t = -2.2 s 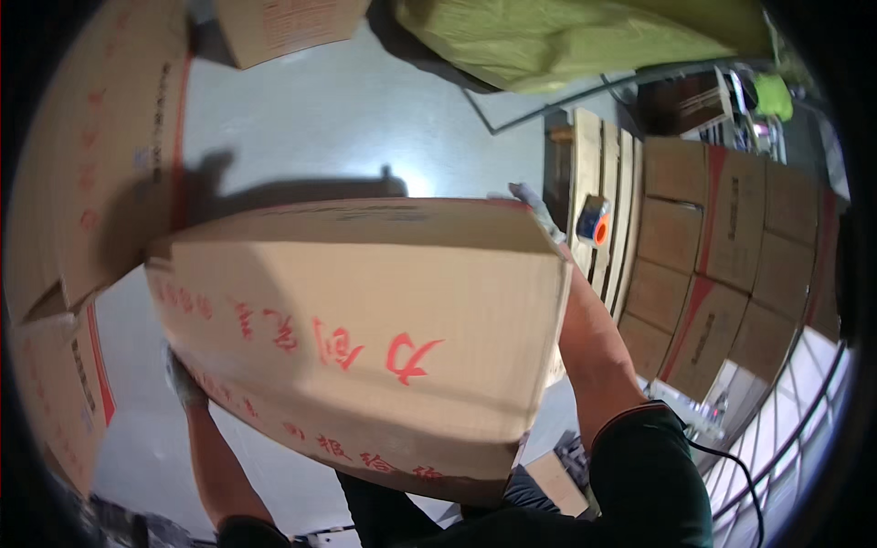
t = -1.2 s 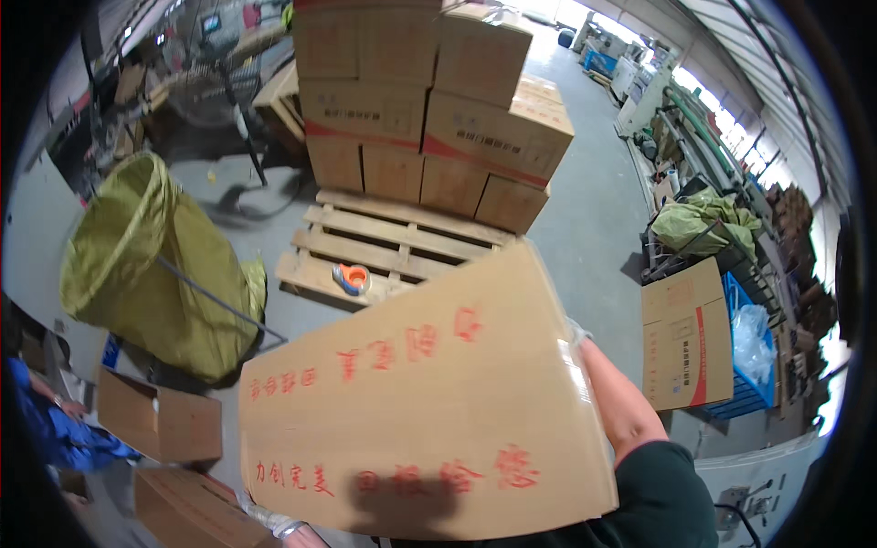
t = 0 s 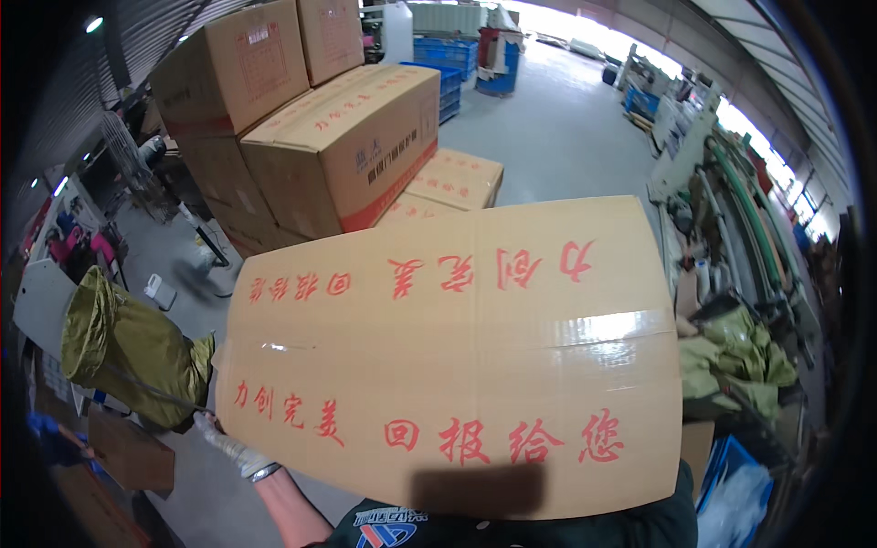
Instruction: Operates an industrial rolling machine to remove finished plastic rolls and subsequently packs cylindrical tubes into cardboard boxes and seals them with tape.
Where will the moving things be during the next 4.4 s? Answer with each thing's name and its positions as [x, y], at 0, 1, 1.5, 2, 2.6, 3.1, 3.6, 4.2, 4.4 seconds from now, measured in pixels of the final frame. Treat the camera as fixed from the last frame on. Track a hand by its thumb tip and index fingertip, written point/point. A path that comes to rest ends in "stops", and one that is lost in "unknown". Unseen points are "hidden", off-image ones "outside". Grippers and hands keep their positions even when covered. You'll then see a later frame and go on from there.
sealed cardboard box with red lettering: [452, 349] [425, 172] [439, 187] [419, 162] [396, 178] [396, 178] hidden hidden hidden
left hand: [195, 413]/[207, 394] [437, 294]/[403, 311] [449, 276]/[408, 291] [470, 266]/[410, 284] [467, 351]/[450, 357] outside outside unknown
right hand: [602, 374]/[586, 373] [537, 112]/[520, 116] [502, 102]/[494, 97] [484, 124]/[481, 120] [440, 238]/[437, 235] [366, 394]/[374, 396] outside unknown

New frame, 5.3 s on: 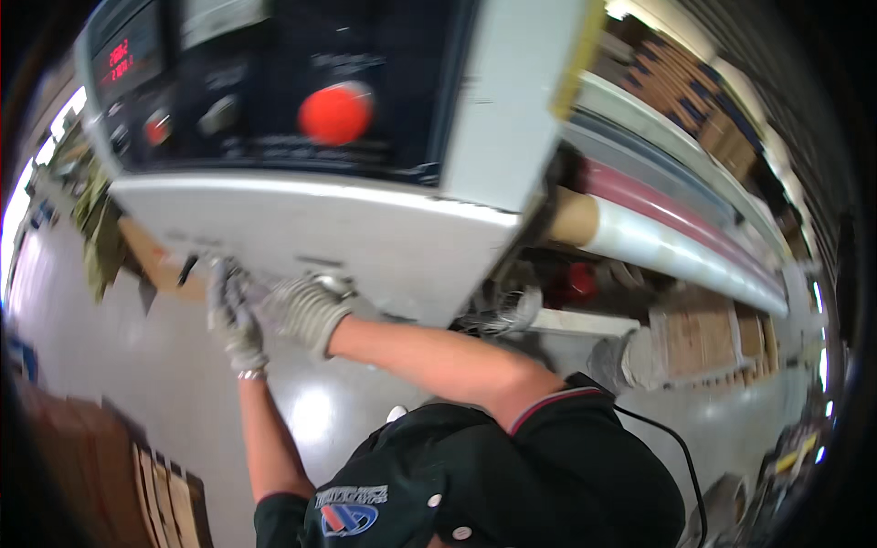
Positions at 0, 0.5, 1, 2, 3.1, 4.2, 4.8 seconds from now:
long white plastic film roll: [706, 263] [706, 263] [706, 263] [706, 263] [706, 263] [729, 277] [713, 266]
yellow utility knife: hidden hidden hidden hidden hidden [741, 185] [697, 166]
blue-handled valve lever: [254, 288] [237, 282] [240, 277] [238, 276] hidden hidden hidden
left hand: [232, 286]/[224, 264] [216, 295]/[206, 272] [229, 279]/[223, 262] [215, 280]/[207, 261] [200, 305]/[177, 284] [581, 248]/[551, 230] [649, 245]/[623, 236]
right hand: [265, 306]/[256, 292] [249, 311]/[247, 299] [254, 308]/[253, 295] [254, 309]/[252, 291] [499, 333]/[496, 307] [731, 250]/[724, 234] [698, 171]/[693, 164]

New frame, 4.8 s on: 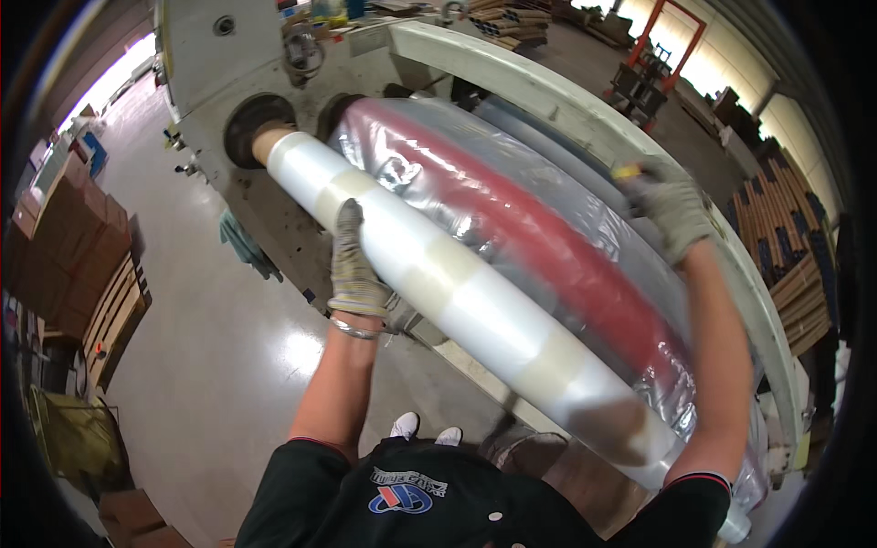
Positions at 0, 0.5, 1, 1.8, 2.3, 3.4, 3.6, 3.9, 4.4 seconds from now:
long white plastic film roll: [473, 301] [390, 270] [675, 467] [766, 492] [621, 420] [718, 539] [718, 517] [736, 527] hidden
yellow utility knife: [628, 173] [681, 320] [691, 438] [743, 295] [731, 236] hidden hidden hidden hidden
left hand: [356, 204]/[377, 202] [385, 218]/[370, 211] [439, 303]/[410, 258] [606, 438]/[621, 408] [601, 398]/[637, 386] [614, 507]/[626, 495] [650, 408]/[663, 395] [679, 403]/[682, 387] [698, 508]/[702, 482]
right hand: [627, 181]/[625, 173] [378, 159]/[382, 155] [688, 438]/[681, 427] [744, 299]/[740, 287] [704, 288]/[707, 268] [717, 468]/[708, 468] [747, 508]/[746, 503] [720, 520]/[745, 504] unknown

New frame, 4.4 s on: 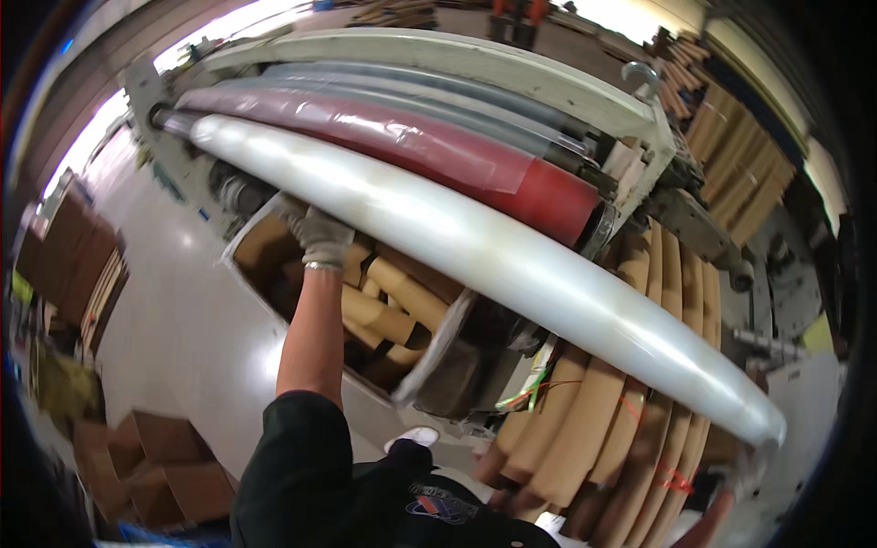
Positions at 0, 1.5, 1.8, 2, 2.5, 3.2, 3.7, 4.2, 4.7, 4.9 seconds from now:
long white plastic film roll: [486, 253] hidden hidden hidden hidden hidden outside hidden hidden hidden
long cardboard tube: hidden hidden hidden hidden hidden hidden hidden [604, 406] [645, 397] [706, 398]
left hand: [304, 198]/[319, 177] outside outside outside outside outside [296, 546]/[297, 543] [394, 467]/[398, 458] [613, 421]/[606, 405] [651, 470]/[647, 432]
right hand: [745, 440]/[756, 433] outside unknown

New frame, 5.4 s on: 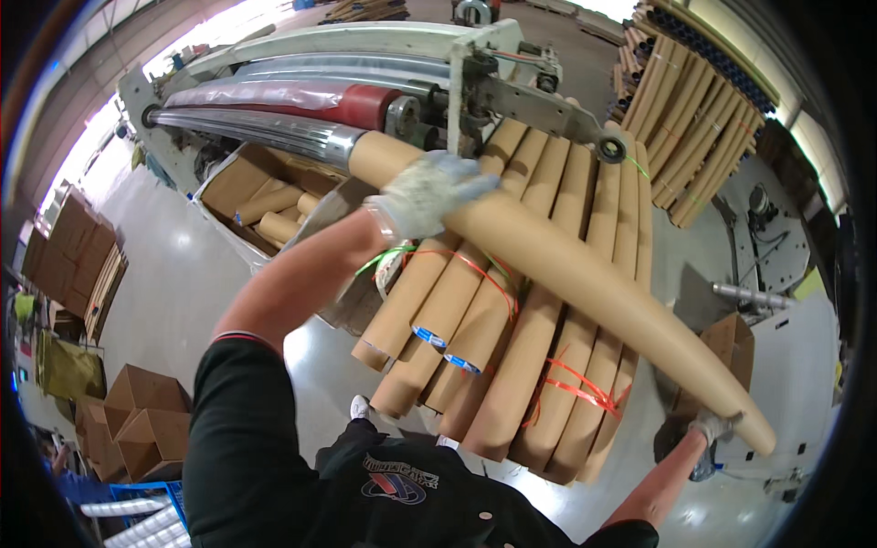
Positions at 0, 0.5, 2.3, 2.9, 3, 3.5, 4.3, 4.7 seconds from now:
long cardboard tube: [582, 281] [382, 159] [211, 123] [232, 123] [232, 123] [203, 115] [182, 115] [182, 115]
short cardboard tube: hidden hidden [366, 163] [322, 142] [326, 141] [328, 133] stops
left hand: [459, 220]/[496, 186] [485, 258]/[518, 175] [242, 151]/[255, 106] [214, 168]/[216, 130] [200, 185]/[201, 155] [160, 214]/[164, 208] [132, 143]/[130, 146] [134, 136]/[139, 138]
right hand: [743, 412]/[736, 392] [468, 270]/[482, 243] [328, 158]/[341, 152] [251, 152]/[266, 111] [259, 152]/[272, 108] [186, 128]/[198, 106] [207, 89]/[220, 79] [222, 85]/[232, 77]

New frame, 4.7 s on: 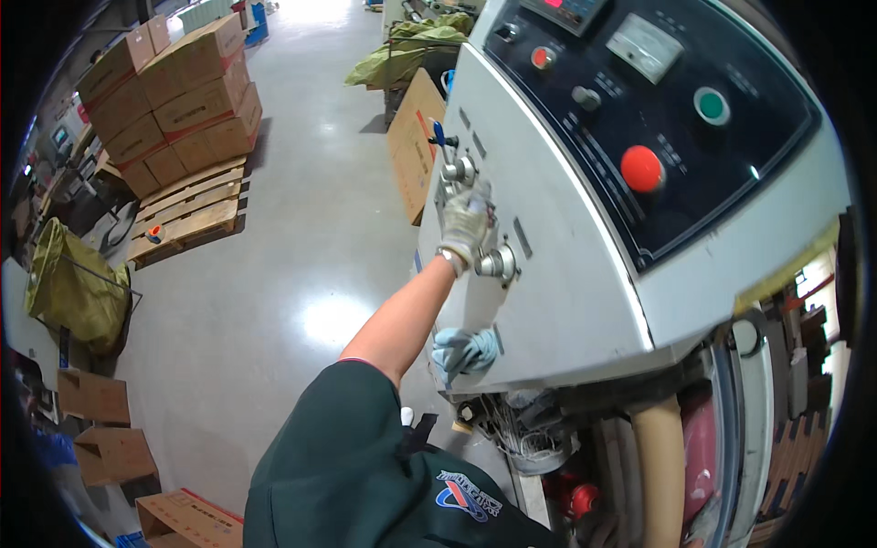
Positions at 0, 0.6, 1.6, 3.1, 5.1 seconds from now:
blue-handled valve lever: [440, 138] [467, 169] hidden [479, 192] hidden
flattened cardboard box: [414, 144] [414, 144] [414, 144] [414, 144] [415, 111]
left hand: [486, 183]/[492, 202] [481, 160]/[479, 172] [686, 89]/[664, 38] [354, 254]/[364, 236] [418, 115]/[429, 110]
right hand: [710, 498]/[720, 495] [704, 513]/[721, 501] [718, 481]/[717, 486] [363, 363]/[376, 368] [433, 124]/[441, 122]

